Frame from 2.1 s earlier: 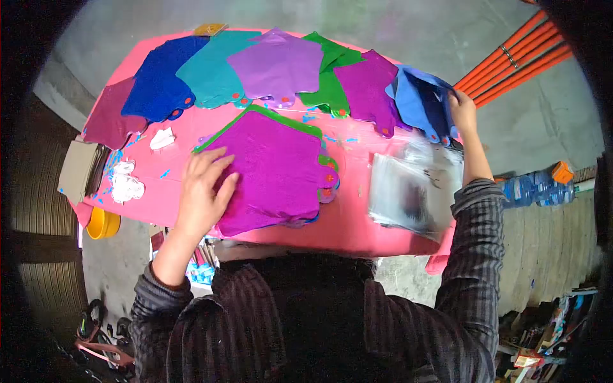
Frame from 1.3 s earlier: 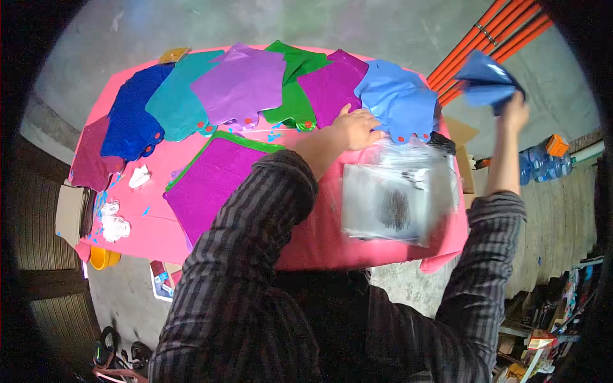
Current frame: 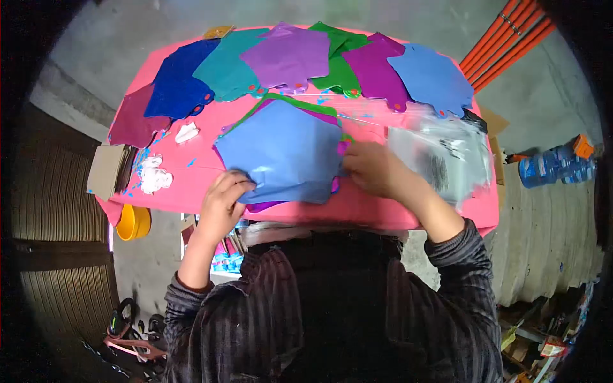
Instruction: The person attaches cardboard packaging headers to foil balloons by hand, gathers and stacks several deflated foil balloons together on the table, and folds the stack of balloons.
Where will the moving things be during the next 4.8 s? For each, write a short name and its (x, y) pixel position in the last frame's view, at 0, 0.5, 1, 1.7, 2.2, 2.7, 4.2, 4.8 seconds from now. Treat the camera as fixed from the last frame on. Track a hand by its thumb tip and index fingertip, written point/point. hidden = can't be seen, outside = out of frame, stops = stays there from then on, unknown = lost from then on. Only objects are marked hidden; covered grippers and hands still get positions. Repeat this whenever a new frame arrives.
light blue star foil balloon: (283, 153) (280, 150) (283, 148) (289, 155) (285, 159) (279, 168) stops
left hand: (241, 202)/(249, 187) (234, 196)/(248, 173) (226, 141)/(234, 122) (224, 170)/(229, 133) (215, 169)/(221, 144) (212, 169)/(216, 145) (213, 169)/(212, 153) (214, 167)/(215, 152)
right hand: (352, 177)/(345, 168) (346, 155)/(347, 135) (348, 173)/(340, 130) (354, 168)/(350, 136) (357, 169)/(354, 143) (350, 173)/(348, 146) (348, 173)/(345, 145) (353, 161)/(349, 137)

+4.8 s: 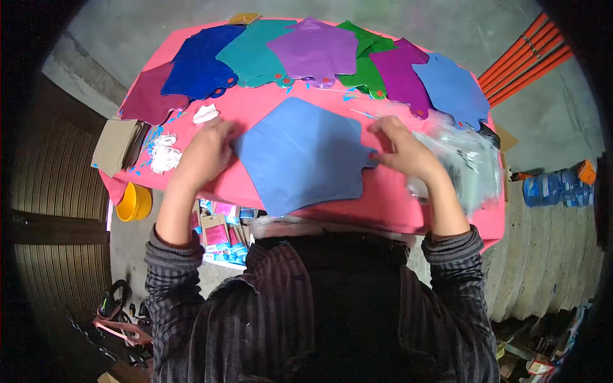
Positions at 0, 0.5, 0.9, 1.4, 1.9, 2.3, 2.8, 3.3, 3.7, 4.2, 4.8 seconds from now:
light blue star foil balloon: (303, 155) (302, 147) (301, 146) (299, 144) (297, 145) (305, 143) (298, 124) (292, 124) (297, 123) (296, 124) (287, 121)
stack of multicolored star foil balloons: (303, 156) (303, 152) (302, 152) (301, 153) (299, 150) (304, 149) (298, 148) (295, 147) (300, 145) stops
left hand: (235, 150)/(237, 136) (305, 195)/(314, 164) unknown
right hand: (376, 160)/(374, 137) (373, 127)/(373, 122) (414, 126)/(412, 117) (322, 167)/(318, 139) (323, 165)/(317, 138) (368, 159)/(352, 155) (334, 162)/(346, 163) (335, 159)/(344, 160) (319, 194)/(316, 167) (354, 209)/(361, 167) (304, 121)/(320, 106)

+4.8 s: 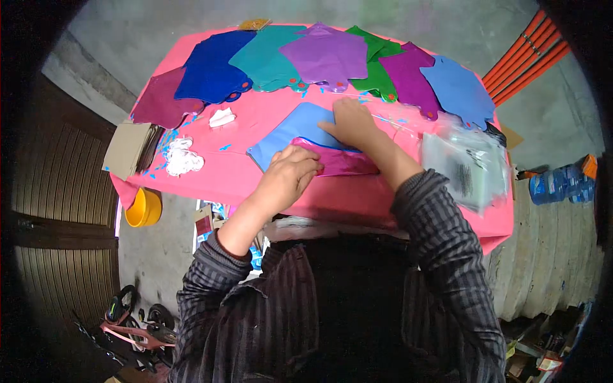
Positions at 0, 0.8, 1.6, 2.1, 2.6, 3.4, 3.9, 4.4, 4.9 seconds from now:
light blue star foil balloon: (305, 124) (312, 125) (263, 152) (263, 154) (375, 150) (369, 134) (358, 125) (357, 124) (351, 120)
stack of multicolored star foil balloons: (318, 146) (321, 146) (317, 154) (320, 153) (312, 151) (318, 148) (322, 165) (322, 164) (332, 174)
left hand: (312, 175)/(318, 169) (310, 175)/(319, 168) (306, 177)/(305, 162) (304, 176)/(305, 162) (303, 173)/(303, 156) (310, 168)/(309, 145) (312, 175)/(315, 153) (316, 184)/(324, 159) (320, 188)/(325, 163)
right hand: (321, 124)/(335, 109) (338, 125)/(342, 119) (352, 145)/(349, 143) (382, 131)/(381, 126) (315, 161)/(316, 130) (353, 170)/(359, 139) (345, 176)/(346, 146) (345, 175)/(345, 147) (330, 167)/(322, 141)

